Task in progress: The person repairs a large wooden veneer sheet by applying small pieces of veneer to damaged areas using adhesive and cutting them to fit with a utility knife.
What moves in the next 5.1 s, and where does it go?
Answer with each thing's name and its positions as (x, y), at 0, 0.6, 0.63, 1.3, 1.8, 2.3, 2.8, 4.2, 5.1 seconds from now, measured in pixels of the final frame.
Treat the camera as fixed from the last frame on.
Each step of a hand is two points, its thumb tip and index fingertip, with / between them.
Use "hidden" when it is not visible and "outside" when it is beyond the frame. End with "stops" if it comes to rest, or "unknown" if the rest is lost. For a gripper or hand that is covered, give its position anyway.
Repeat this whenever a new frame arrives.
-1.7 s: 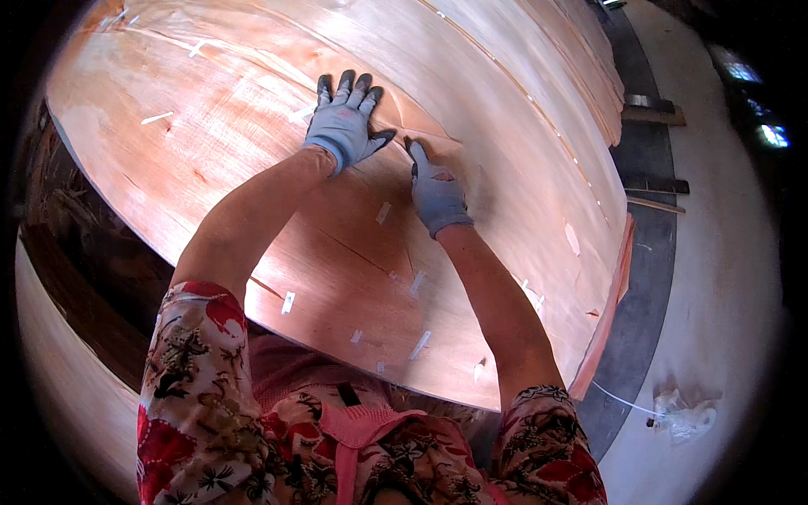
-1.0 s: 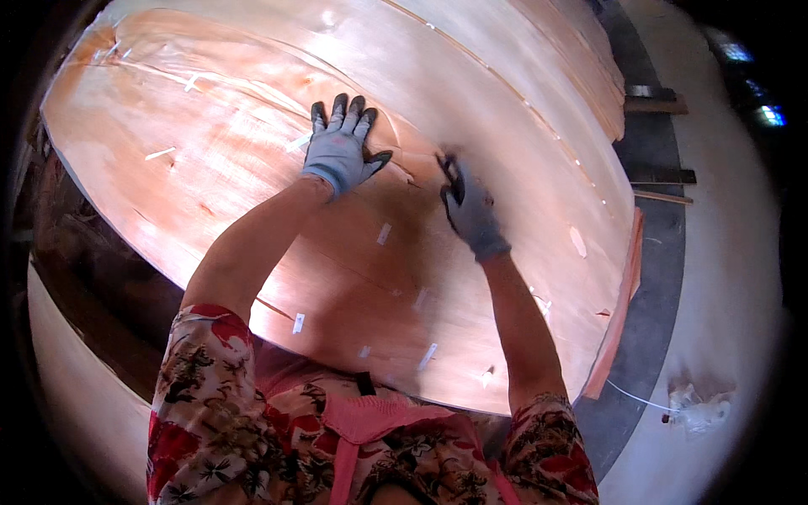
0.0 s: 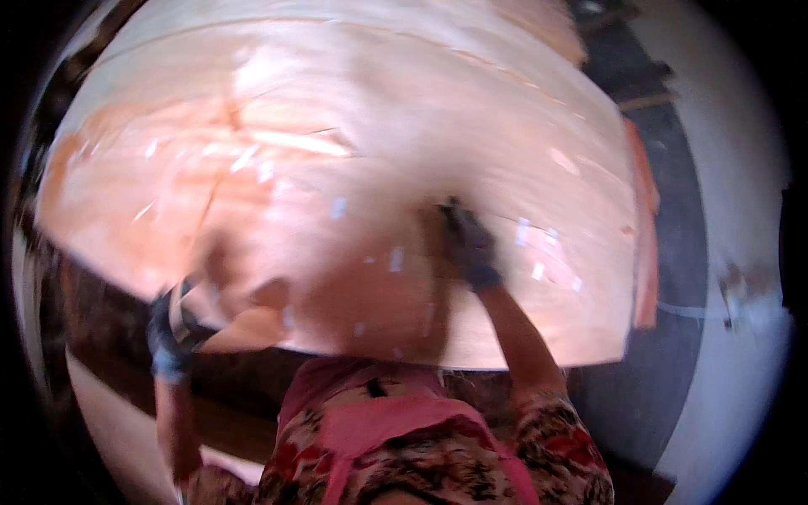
dark utility knife: (452, 215) (434, 213) (430, 210) (439, 215) (461, 239) (477, 160) (608, 281) (382, 304) (397, 293)
large veneer sheet: (347, 183) (347, 183) (347, 183) (347, 183) (353, 175) (420, 189) (464, 195) (439, 166) (465, 186)
long curved veneer offcut: (240, 328) (228, 374) (234, 377) hidden hidden hidden hidden hidden hidden
left hand: (149, 290)/(177, 275) (126, 319)/(112, 311) (126, 309)/(111, 299) (219, 266)/(205, 233) (220, 257)/(204, 227) (408, 175)/(416, 137) (561, 217)/(574, 191) (513, 127)/(525, 108) (524, 160)/(540, 140)
right hand: (445, 229)/(440, 209) (440, 224)/(445, 206) (439, 223)/(443, 205) (446, 233)/(450, 215) (466, 238)/(461, 220) (483, 168)/(484, 153) (594, 275)/(597, 265) (392, 298)/(395, 301) (402, 284)/(403, 282)

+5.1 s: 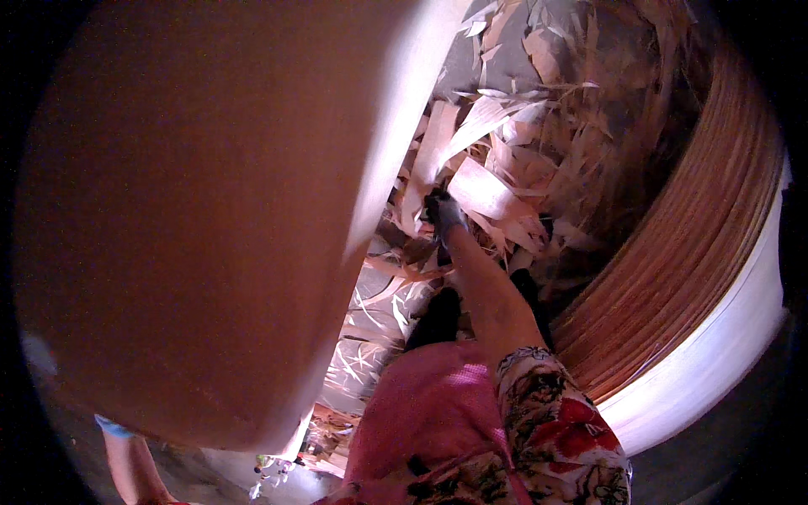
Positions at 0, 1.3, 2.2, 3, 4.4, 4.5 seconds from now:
dark utility knife: (433, 208) hidden hidden hidden (49, 220) (51, 223)
large veneer sheet: (202, 215) (91, 265) (101, 102) (100, 174) stops
wide veneer patch strip: (429, 158) hidden hidden (32, 192) (32, 254) (34, 256)
left hand: (87, 345)/(51, 308) (53, 282)/(28, 226) (94, 233)/(50, 210) (55, 276)/(49, 298) (70, 254)/(54, 280) (71, 254)/(55, 280)

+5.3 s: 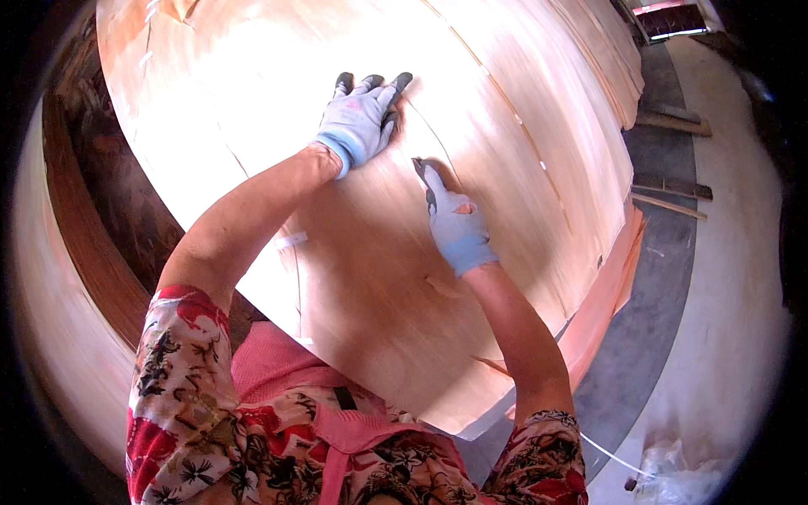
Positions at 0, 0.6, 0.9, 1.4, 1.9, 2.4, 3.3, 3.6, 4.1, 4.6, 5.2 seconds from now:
dark utility knife: (420, 170) (481, 281) (491, 186) (406, 111) (450, 168) (474, 278) (560, 259) (467, 185) (467, 182) (469, 182) (457, 171)
thin pointed veneer sliver: hidden hidden hidden hidden hidden hidden (564, 235) (595, 258) stops
left hand: (398, 119)/(406, 74) (406, 124)/(408, 71) (406, 125)/(404, 69) (405, 128)/(407, 76) (405, 126)/(407, 89) (403, 126)/(405, 89) (397, 124)/(399, 79) (408, 128)/(413, 87) (274, 94)/(275, 54) (359, 102)/(372, 88) (166, 292)/(164, 283)
right hand: (432, 196)/(422, 165) (490, 300)/(481, 274) (499, 212)/(492, 178) (427, 127)/(406, 108) (470, 199)/(454, 168) (477, 303)/(475, 271) (537, 254)/(547, 239) (454, 199)/(455, 200) (453, 197)/(454, 196) (452, 196)/(454, 196) (442, 186)/(440, 188)

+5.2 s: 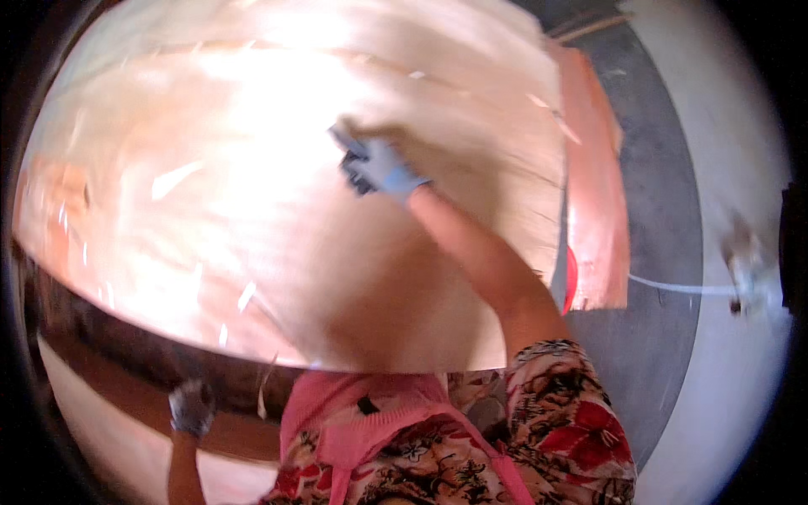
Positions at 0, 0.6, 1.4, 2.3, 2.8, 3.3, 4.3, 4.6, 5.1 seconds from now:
dark utility knife: (347, 141) (363, 141) (694, 296) (607, 367) (476, 354) (460, 336) (570, 357) (590, 361) (552, 301)
white paper tape strip: (679, 288) (679, 288) (663, 285) (586, 380) (454, 386) (431, 388) (536, 361) (585, 323) (565, 314)
left hand: (213, 394)/(207, 388) (331, 368)/(339, 359) (524, 338)/(528, 331) (494, 386)/(488, 375) (436, 402)/(440, 403) (386, 412)/(384, 388) (508, 352)/(504, 355) (563, 284)/(559, 279) (548, 276)/(541, 268)
right hand: (344, 162)/(345, 164) (367, 157)/(362, 158) (694, 291)/(690, 287) (611, 352)/(607, 347) (470, 375)/(453, 369) (438, 351)/(427, 348) (573, 362)/(570, 357) (592, 353)/(586, 354) (547, 294)/(544, 287)

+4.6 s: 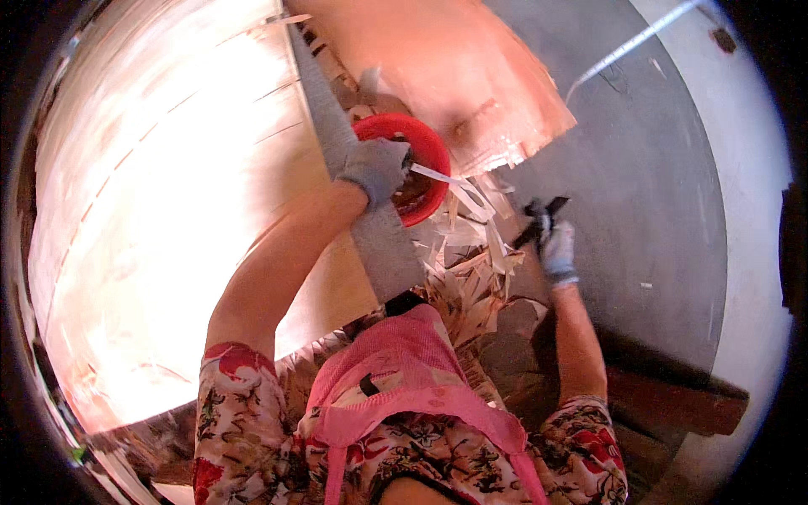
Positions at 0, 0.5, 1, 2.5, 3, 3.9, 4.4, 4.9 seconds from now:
dark utility knife: (540, 221) (435, 180) (437, 171) (193, 257) (206, 233) (273, 122) (285, 126) (282, 123)
white paper tape strip: (461, 189) (407, 202) (351, 217) (212, 336) (215, 313) (258, 195) (263, 208) (252, 116)
left hand: (391, 164)/(390, 162) (394, 162)/(386, 159) (311, 256)/(304, 258) (183, 302)/(193, 295) (182, 281)/(190, 281) (255, 121)/(263, 127) (255, 128)/(263, 135) (252, 131)/(263, 138)
right hand: (533, 210)/(531, 215) (418, 178)/(414, 172) (422, 169)/(419, 164) (193, 266)/(179, 259) (198, 252)/(181, 252) (277, 111)/(249, 95) (287, 120)/(255, 105) (282, 120)/(257, 91)

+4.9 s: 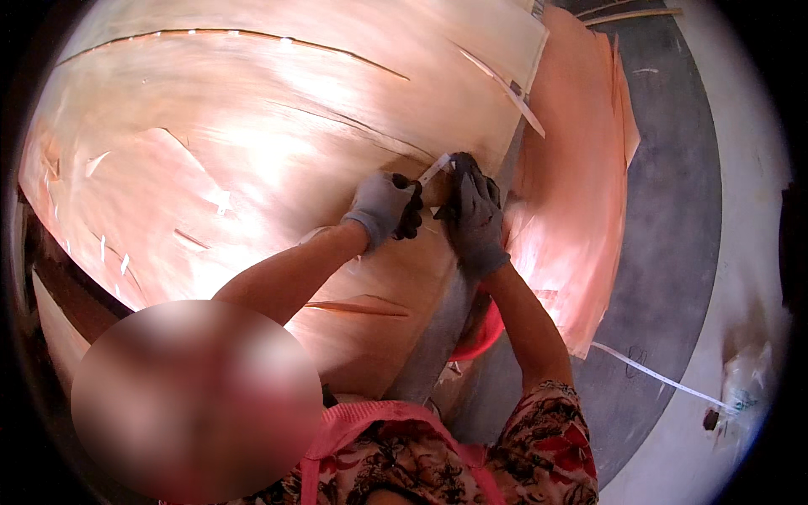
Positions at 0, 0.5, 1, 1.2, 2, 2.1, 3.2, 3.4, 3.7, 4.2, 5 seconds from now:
dark utility knife: (447, 212) (466, 214) (390, 172) (401, 172) (168, 159) (168, 156) (224, 175) (193, 189) (211, 201) (216, 222) hidden
white paper tape strip: (432, 170) (418, 180) (332, 216) (344, 147) (153, 197) (147, 195) (154, 157) (173, 174) (173, 187) hidden hidden
left hand: (418, 185)/(420, 202) (407, 178)/(400, 195) (348, 139)/(355, 147) (329, 155)/(334, 169) (150, 132)/(162, 137) (143, 140)/(155, 147) (149, 166)/(156, 180) (165, 181)/(177, 193) (155, 186)/(161, 200) (106, 199)/(109, 202) (129, 207)/(135, 191)
right hand: (448, 205)/(462, 160) (443, 210)/(436, 172) (384, 159)/(364, 133) (380, 160)/(364, 139) (175, 142)/(149, 124) (167, 141)/(149, 133) (203, 174)/(193, 148) (191, 184)/(181, 146) (199, 215)/(187, 175) (230, 227)/(203, 180) (187, 185)/(182, 153)

